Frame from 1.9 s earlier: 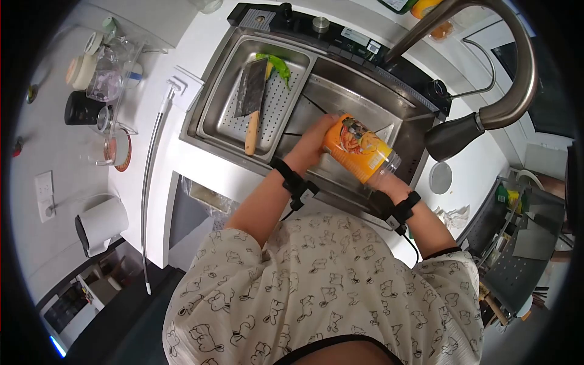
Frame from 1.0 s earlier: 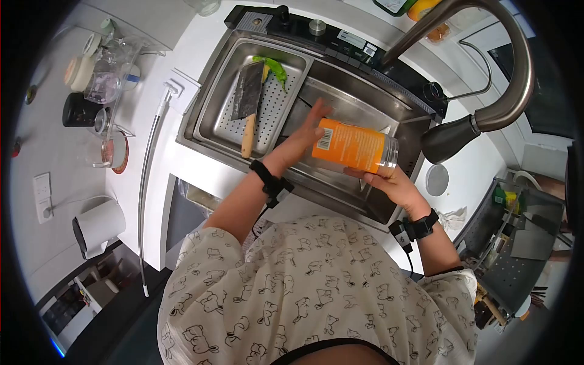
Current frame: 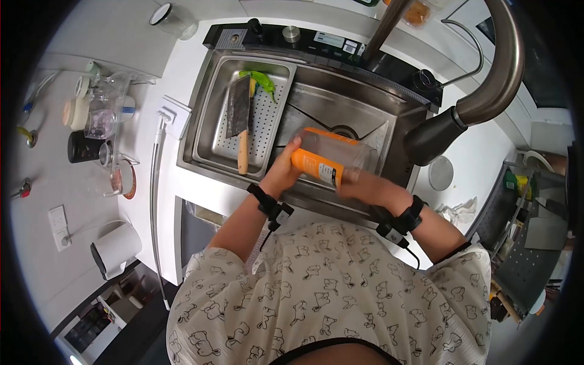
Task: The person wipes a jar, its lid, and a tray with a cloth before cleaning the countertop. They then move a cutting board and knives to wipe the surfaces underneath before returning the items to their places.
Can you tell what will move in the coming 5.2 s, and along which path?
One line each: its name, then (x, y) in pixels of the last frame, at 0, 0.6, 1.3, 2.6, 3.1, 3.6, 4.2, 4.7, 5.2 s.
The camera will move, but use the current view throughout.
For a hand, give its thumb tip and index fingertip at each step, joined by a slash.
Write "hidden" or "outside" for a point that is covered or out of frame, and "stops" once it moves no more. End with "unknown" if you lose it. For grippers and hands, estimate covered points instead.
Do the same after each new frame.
clear plastic jar with orange label: (331, 159) (360, 165) (345, 151) (357, 170) (359, 177) (366, 184) (350, 170) (352, 157) (338, 153)
left hand: (299, 136)/(313, 134) (332, 138)/(345, 127) (308, 129)/(325, 110) (326, 146)/(350, 157) (330, 160)/(350, 172) (348, 164)/(363, 181) (320, 140)/(339, 148) (317, 133)/(334, 128) (302, 132)/(322, 119)
right hand: (346, 191)/(329, 178) (342, 166)/(326, 139) (348, 174)/(325, 150) (369, 98)/(351, 74) (359, 84)/(351, 69) (366, 81)/(354, 70) (414, 114)/(408, 110) (331, 159)/(320, 143) (346, 159)/(318, 141)

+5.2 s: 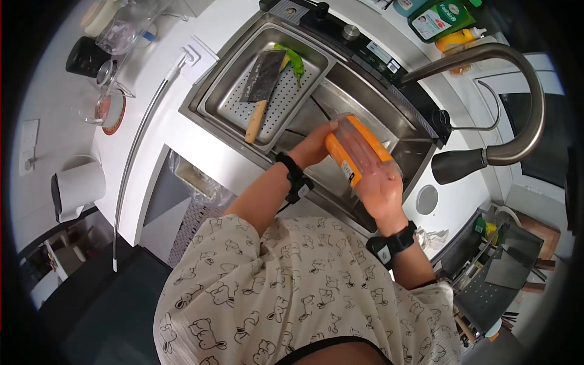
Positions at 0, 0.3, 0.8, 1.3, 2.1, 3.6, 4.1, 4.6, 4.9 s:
clear plastic jar with orange label: (361, 152) (364, 151) (367, 147) (364, 159) (363, 165) (367, 165) (363, 159) (359, 155) (351, 154)
left hand: (338, 121)/(354, 117) (343, 119)/(358, 118) (342, 116)/(351, 115) (344, 132)/(352, 123) (342, 134)/(358, 144) (347, 136)/(359, 145) (338, 126)/(351, 128) (337, 123)/(349, 134) (323, 123)/(337, 126)
right hand: (384, 158)/(358, 135) (370, 200)/(362, 164) (369, 188)/(365, 180) (363, 194)/(357, 185) (367, 156)/(355, 152) (370, 148)/(353, 145) (380, 170)/(371, 158) (359, 191)/(357, 179) (396, 157)/(384, 153)

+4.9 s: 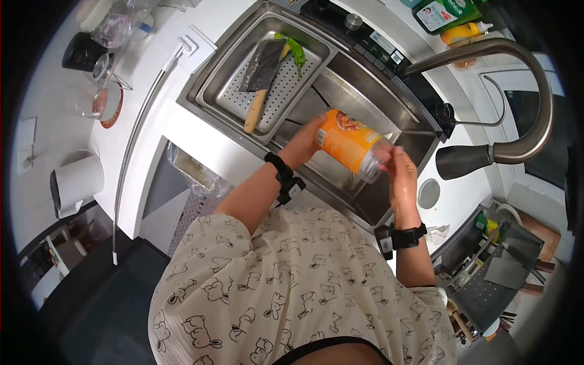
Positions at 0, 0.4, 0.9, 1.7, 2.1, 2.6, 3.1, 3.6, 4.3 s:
clear plastic jar with orange label: (352, 145) (349, 151) (381, 171) (371, 168) (374, 168) (372, 184) (374, 182) (369, 175) (375, 176)
left hand: (323, 113)/(338, 116) (350, 144)/(348, 110) (375, 191)/(393, 144) (362, 189)/(376, 141) (363, 187)/(374, 139) (363, 199)/(380, 154) (366, 198)/(381, 150) (354, 191)/(377, 151) (364, 195)/(383, 151)
right hand: (398, 150)/(386, 145) (370, 156)/(353, 150) (399, 172)/(378, 163) (398, 101)/(398, 74) (395, 133)/(395, 117) (374, 168)/(376, 165) (378, 167)/(377, 162) (406, 104)/(398, 94) (437, 172)/(442, 165)

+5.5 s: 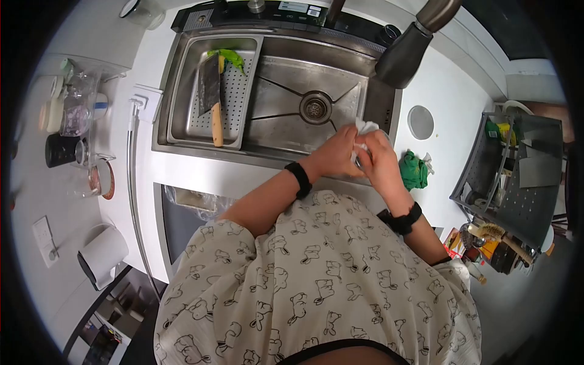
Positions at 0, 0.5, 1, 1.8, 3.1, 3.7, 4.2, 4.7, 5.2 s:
clear plastic jar with orange label: (367, 152) (369, 147) (362, 160) (364, 149) (374, 191) (371, 202) (373, 205) (373, 207) (376, 211)
crumpled white wiping cloth: (365, 133) (356, 138) (363, 135) (349, 159) (396, 151) (388, 207) (392, 207) (402, 198) (397, 204)
left hand: (364, 177)/(363, 128) (360, 173)/(359, 126) (360, 178)/(358, 128) (356, 180)/(356, 130) (361, 221)/(373, 158) (367, 223)/(366, 174) (368, 228)/(364, 181) (366, 231)/(367, 182) (367, 233)/(371, 185)
right hand: (364, 148)/(365, 140) (353, 156)/(356, 144) (364, 146)/(367, 136) (356, 170)/(357, 161) (403, 166)/(401, 159) (391, 211)/(391, 202) (392, 210)/(396, 201) (402, 199)/(406, 192) (400, 206)/(405, 201)

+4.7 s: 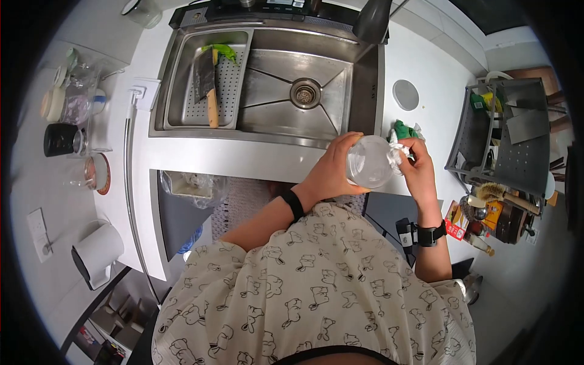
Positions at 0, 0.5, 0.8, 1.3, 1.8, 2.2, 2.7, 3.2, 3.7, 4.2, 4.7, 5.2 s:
clear plastic jar with orange label: (370, 162) (372, 166) (372, 170) (368, 172) (375, 168) (371, 167) (374, 167) (373, 166) (382, 176) (383, 161) (298, 116) (287, 74)
crumpled white wiping cloth: (397, 152) (392, 156) (372, 149) (370, 150) (396, 188) (382, 153) (374, 190) (419, 165) (387, 169) (408, 175) (334, 155) (372, 132)
left hand: (366, 190)/(359, 136) (367, 192)/(365, 138) (365, 192)/(365, 139) (365, 193)/(364, 142) (365, 191)/(366, 141) (364, 192)/(365, 141) (369, 184)/(367, 141) (363, 195)/(364, 138) (368, 189)/(404, 144) (369, 176)/(389, 120) (273, 120)/(246, 94) (238, 91)/(281, 94)
right hand: (397, 152)/(399, 145) (395, 157)/(399, 149) (378, 149)/(377, 142) (376, 158)/(373, 146) (396, 189)/(392, 180) (389, 162)/(381, 150) (379, 198)/(373, 189) (431, 158)/(426, 150) (391, 174)/(393, 163) (413, 176)/(411, 169) (335, 167)/(335, 147) (376, 137)/(376, 125)

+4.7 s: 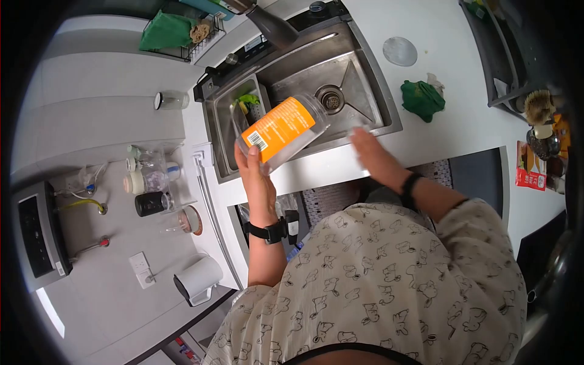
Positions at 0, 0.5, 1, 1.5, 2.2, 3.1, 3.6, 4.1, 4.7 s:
clear plastic jar with orange label: (282, 132) (258, 108) (278, 107) (258, 107) (308, 115) (312, 131) (393, 101) (361, 147) (336, 97)
crumpled white wiping cloth: (356, 146) (373, 108) (244, 65) (227, 63) (304, 66) (294, 70) (420, 64) (342, 74) (404, 45)
left hand: (253, 147)/(242, 136) (232, 137)/(270, 122) (260, 135)/(284, 120) (274, 129)/(244, 118) (321, 170)/(225, 115) (337, 172)/(252, 96) (409, 142)/(340, 76) (381, 175)/(359, 97) (302, 86)/(333, 71)
right hand: (362, 157)/(353, 138) (378, 111)/(374, 99) (284, 93)/(247, 84) (262, 88)/(233, 81) (326, 57)/(318, 68) (352, 98)/(328, 55) (422, 69)/(407, 48) (376, 111)/(345, 96) (351, 60)/(339, 56)

